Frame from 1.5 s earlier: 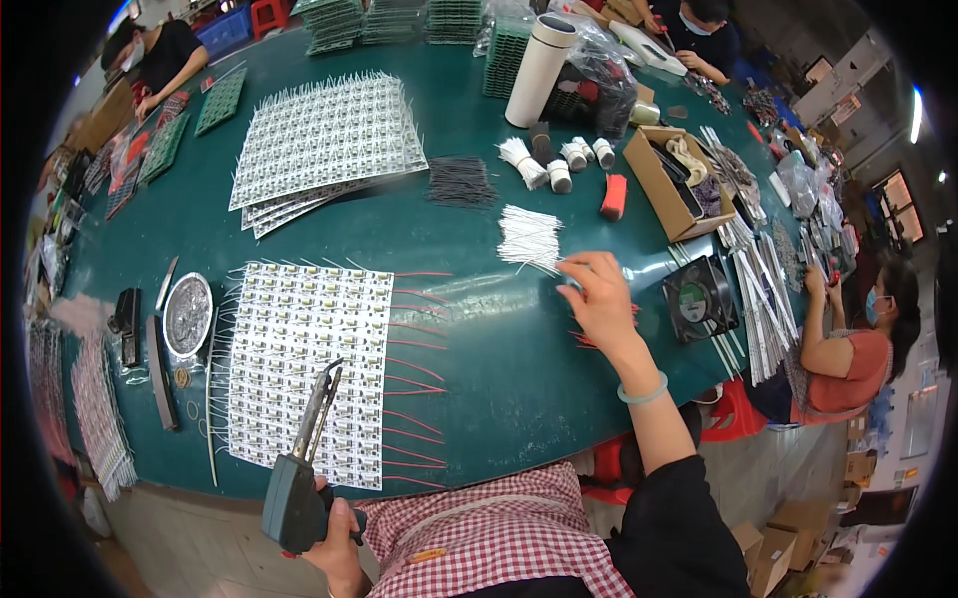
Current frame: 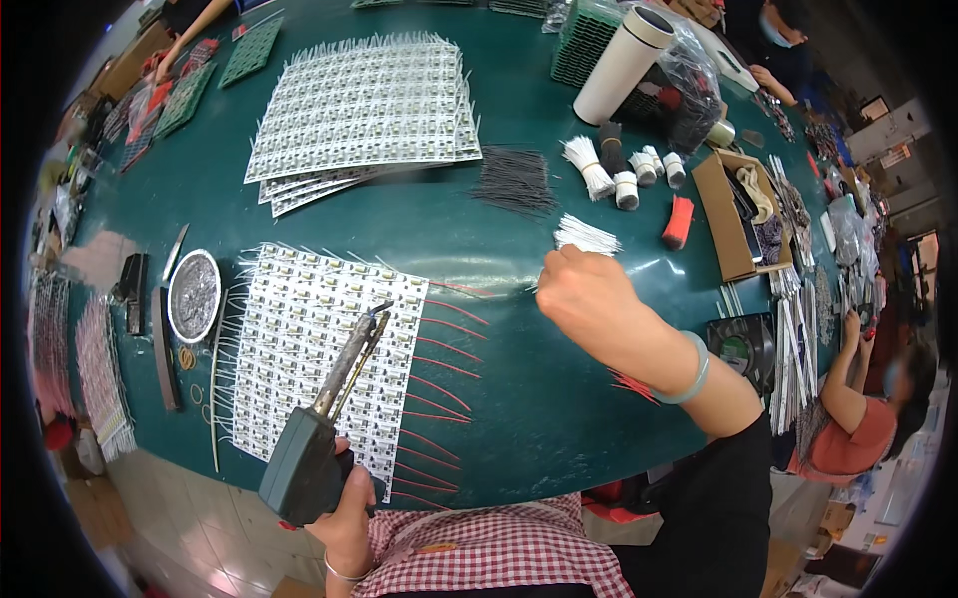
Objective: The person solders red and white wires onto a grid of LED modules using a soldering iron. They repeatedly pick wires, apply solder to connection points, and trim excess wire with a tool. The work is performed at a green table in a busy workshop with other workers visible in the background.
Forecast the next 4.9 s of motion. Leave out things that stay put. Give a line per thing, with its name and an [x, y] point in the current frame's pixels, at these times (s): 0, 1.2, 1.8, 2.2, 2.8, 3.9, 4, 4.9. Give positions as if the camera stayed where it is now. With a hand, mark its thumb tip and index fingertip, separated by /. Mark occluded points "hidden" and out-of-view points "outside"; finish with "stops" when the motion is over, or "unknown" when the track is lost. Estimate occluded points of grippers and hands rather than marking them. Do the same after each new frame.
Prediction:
dark green soldering gun: [308, 448] [327, 430] [327, 421] [333, 399] [369, 385] [371, 385] [369, 390] [370, 402]
small bunch of white wires: [540, 284] hidden hidden [442, 292] [436, 290] [436, 291] [435, 291] [433, 307]
left hand: [359, 471]/[314, 435] [375, 459]/[333, 418] [371, 448]/[338, 412] [375, 436]/[349, 400] [400, 413]/[387, 405] [402, 412]/[389, 403] [400, 419]/[384, 403] [401, 428]/[380, 417]
right hand: [568, 304]/[562, 300] [533, 293]/[531, 289] [517, 280]/[506, 270] [465, 301]/[448, 284] [461, 310]/[446, 287] [458, 311]/[447, 289] [458, 311]/[447, 289] [460, 327]/[443, 304]

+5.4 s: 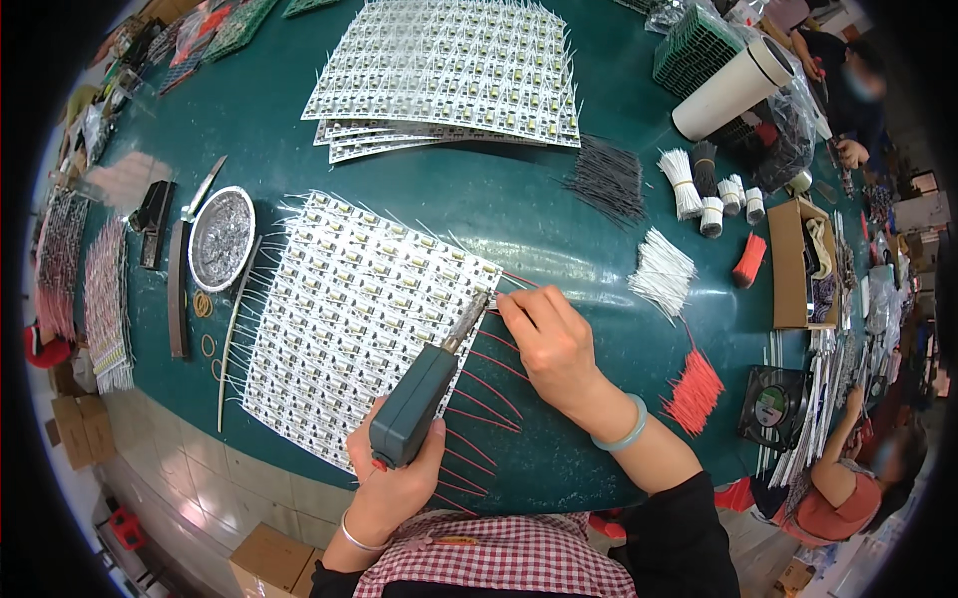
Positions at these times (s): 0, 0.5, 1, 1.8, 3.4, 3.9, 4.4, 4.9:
dark green soldering gun: [418, 392] [402, 404] [399, 413] [412, 411] [399, 432] [404, 431] [391, 438] [391, 448]
small bunch of white wires: [495, 300] [496, 301] [490, 318] [489, 318] [481, 336] [481, 337] [481, 337] [473, 354]
left hand: [438, 421]/[426, 409] [437, 441]/[427, 431] [434, 449]/[418, 440] [433, 439]/[423, 428] [429, 463]/[405, 445] [426, 460]/[413, 452] [424, 468]/[410, 455] [419, 473]/[405, 463]
right hand: [518, 323]/[508, 298] [519, 323]/[509, 297] [515, 338]/[504, 314] [511, 343]/[500, 316] [505, 356]/[493, 336] [504, 351]/[489, 335] [502, 355]/[492, 334] [495, 370]/[485, 355]

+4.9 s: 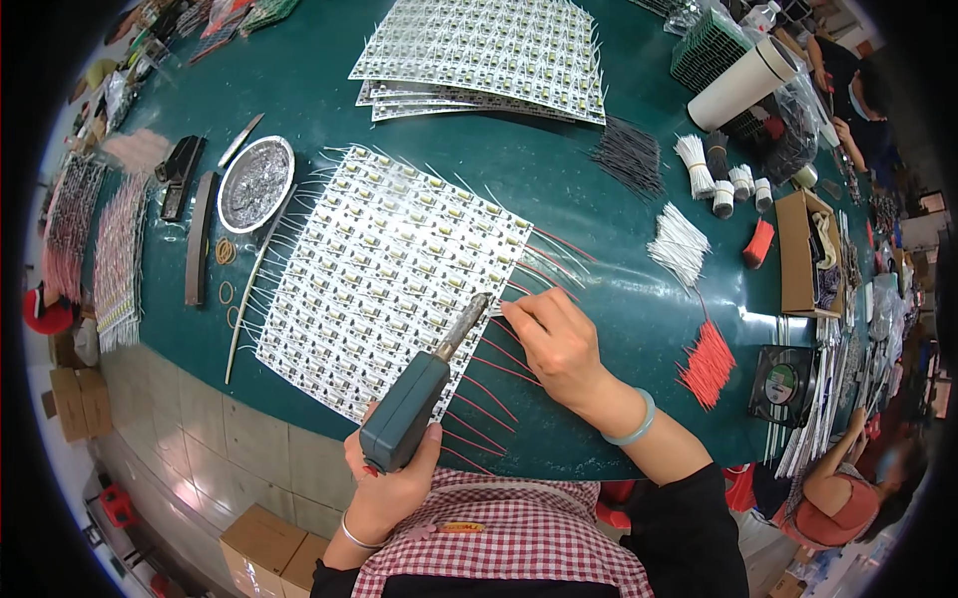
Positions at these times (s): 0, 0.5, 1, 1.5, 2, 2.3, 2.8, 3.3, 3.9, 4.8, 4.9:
dark green soldering gun: [410, 399] [419, 398] [403, 408] [399, 413] [406, 421] [411, 419] [402, 425] [408, 421] [404, 421] [282, 413] [326, 426]
small bunch of white wires: [498, 308] [499, 308] [497, 316] [495, 324] [493, 327] [492, 326] [492, 325] [492, 326] [492, 325] [496, 333] [492, 345]
left hand: [437, 428]/[424, 415] [439, 427]/[427, 415] [435, 437]/[422, 428] [431, 445]/[415, 429] [429, 447]/[419, 435] [431, 444]/[420, 433] [427, 448]/[419, 437] [430, 447]/[419, 436] [429, 446]/[418, 435] [334, 430]/[294, 397] [370, 450]/[340, 419]

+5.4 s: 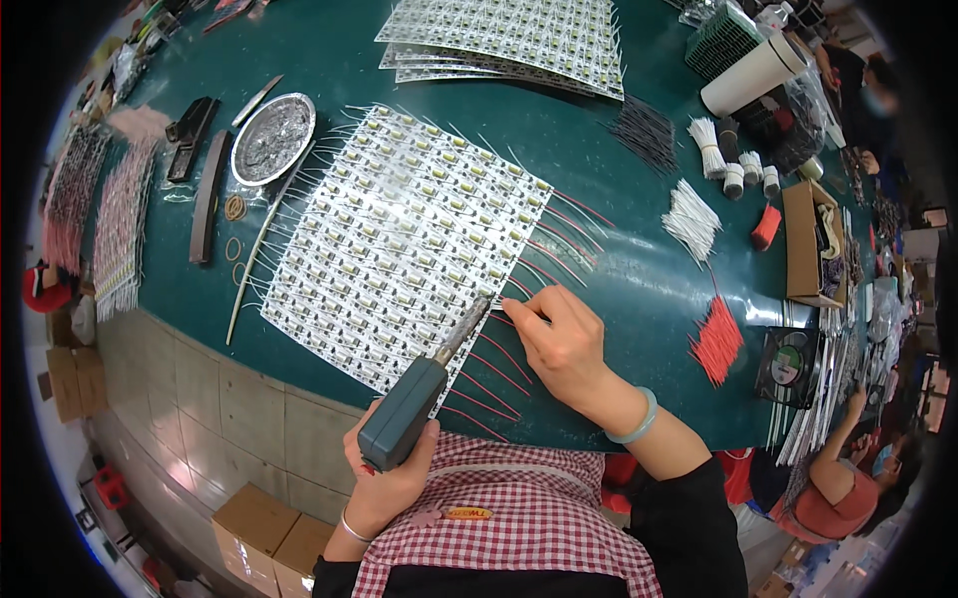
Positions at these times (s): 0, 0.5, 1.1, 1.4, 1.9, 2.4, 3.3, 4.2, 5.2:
dark green soldering gun: [407, 402] [408, 404] [392, 408] [396, 415] [403, 417] [392, 421] [396, 433] [386, 439] [393, 445]
small bunch of white wires: [500, 303] [500, 303] [498, 316] [491, 324] [491, 322] [491, 321] [481, 338] [481, 335] [473, 353]
left hand: [433, 425]/[423, 411] [431, 426]/[421, 409] [423, 433]/[413, 418] [422, 438]/[414, 422] [424, 440]/[416, 424] [420, 444]/[412, 429] [419, 456]/[410, 440] [413, 462]/[399, 437] [414, 469]/[405, 456]
right hand: [520, 317]/[513, 306] [521, 317]/[510, 303] [519, 330]/[510, 316] [514, 340]/[505, 326] [512, 342]/[504, 325] [510, 335]/[502, 322] [501, 351]/[493, 341] [501, 351]/[491, 339] [493, 367]/[484, 359]

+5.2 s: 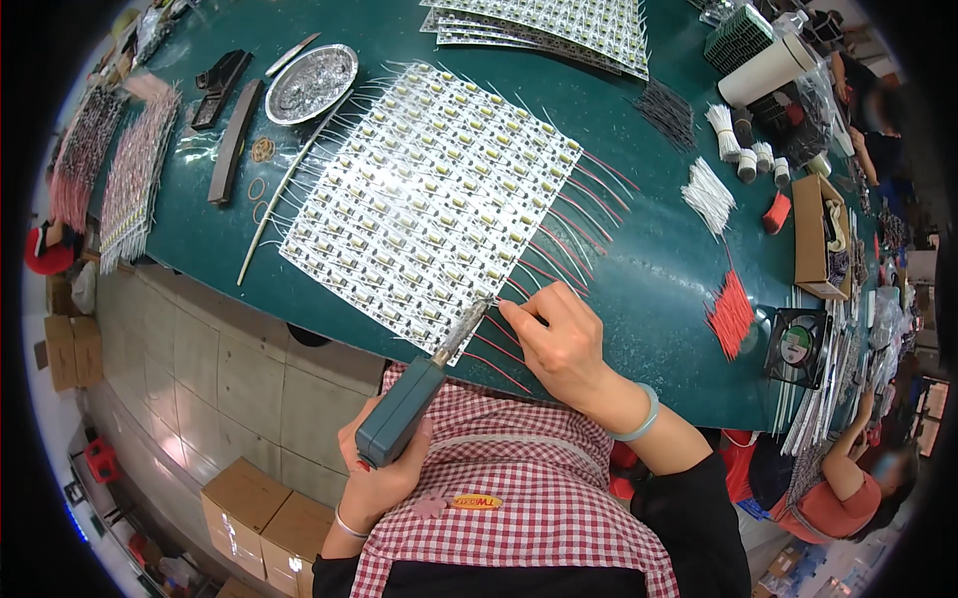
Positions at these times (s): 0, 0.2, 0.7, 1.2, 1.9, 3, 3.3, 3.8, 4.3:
dark green soldering gun: [406, 399] [406, 401] [394, 407] [408, 399] [395, 407] [401, 414] [388, 420] [382, 427] [387, 433]
small bunch of white wires: [497, 303] [497, 304] [496, 301] [496, 303] [498, 301] [487, 319] [485, 319] [477, 338] [476, 336]
left hand: [426, 427]/[418, 412] [425, 427]/[418, 412] [420, 431]/[411, 415] [427, 423]/[420, 409] [421, 430]/[411, 414] [418, 437]/[411, 426] [414, 442]/[405, 431] [411, 448]/[400, 436] [412, 452]/[401, 441]
right hand: [516, 319]/[508, 309] [516, 320]/[509, 309] [517, 319]/[508, 307] [517, 319]/[509, 309] [516, 318]/[507, 308] [502, 333]/[497, 325] [504, 332]/[495, 324] [496, 348]/[491, 343] [492, 348]/[487, 342]

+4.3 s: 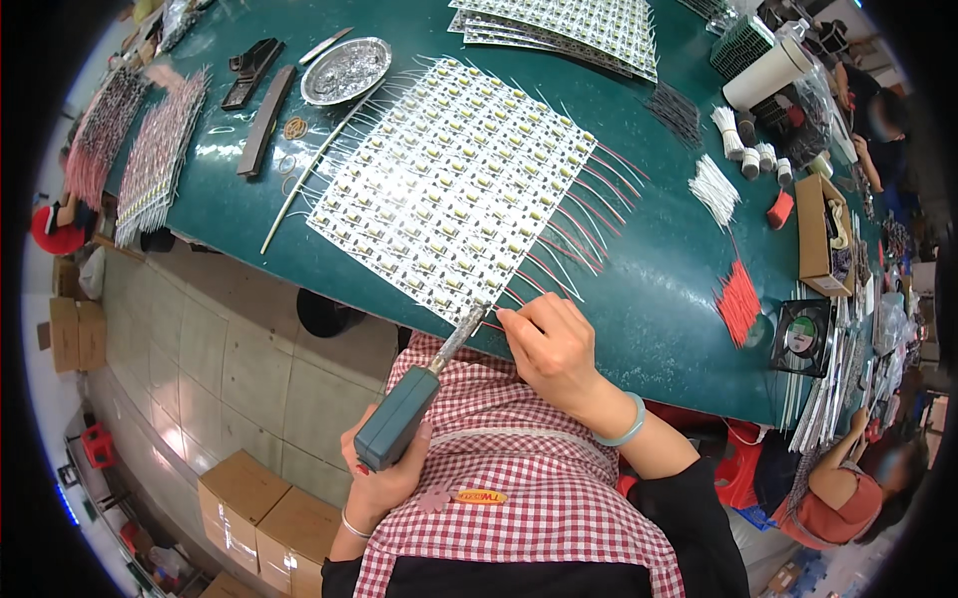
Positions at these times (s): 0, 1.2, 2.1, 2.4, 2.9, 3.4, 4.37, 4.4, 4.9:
dark green soldering gun: [401, 407] [380, 381] [274, 188] [270, 229] [264, 317] [278, 334] [382, 404] [386, 405] [400, 425]
short white wire: hidden hidden hidden hidden [694, 176] [704, 176] [504, 313] [504, 316] [497, 321]
left hand: [425, 428]/[415, 415] [412, 405]/[394, 387] [314, 210]/[303, 192] [318, 249]/[306, 229] [325, 335]/[286, 302] [338, 357]/[302, 321] [416, 431]/[403, 411] [419, 433]/[408, 416] [427, 448]/[417, 429]
right hand: [510, 324]/[506, 316] [512, 329]/[513, 314] [481, 340]/[478, 314] [637, 268]/[643, 242] [700, 186]/[701, 181] [713, 178]/[713, 176] [524, 325]/[519, 314] [522, 326]/[518, 316] [514, 338]/[508, 325]

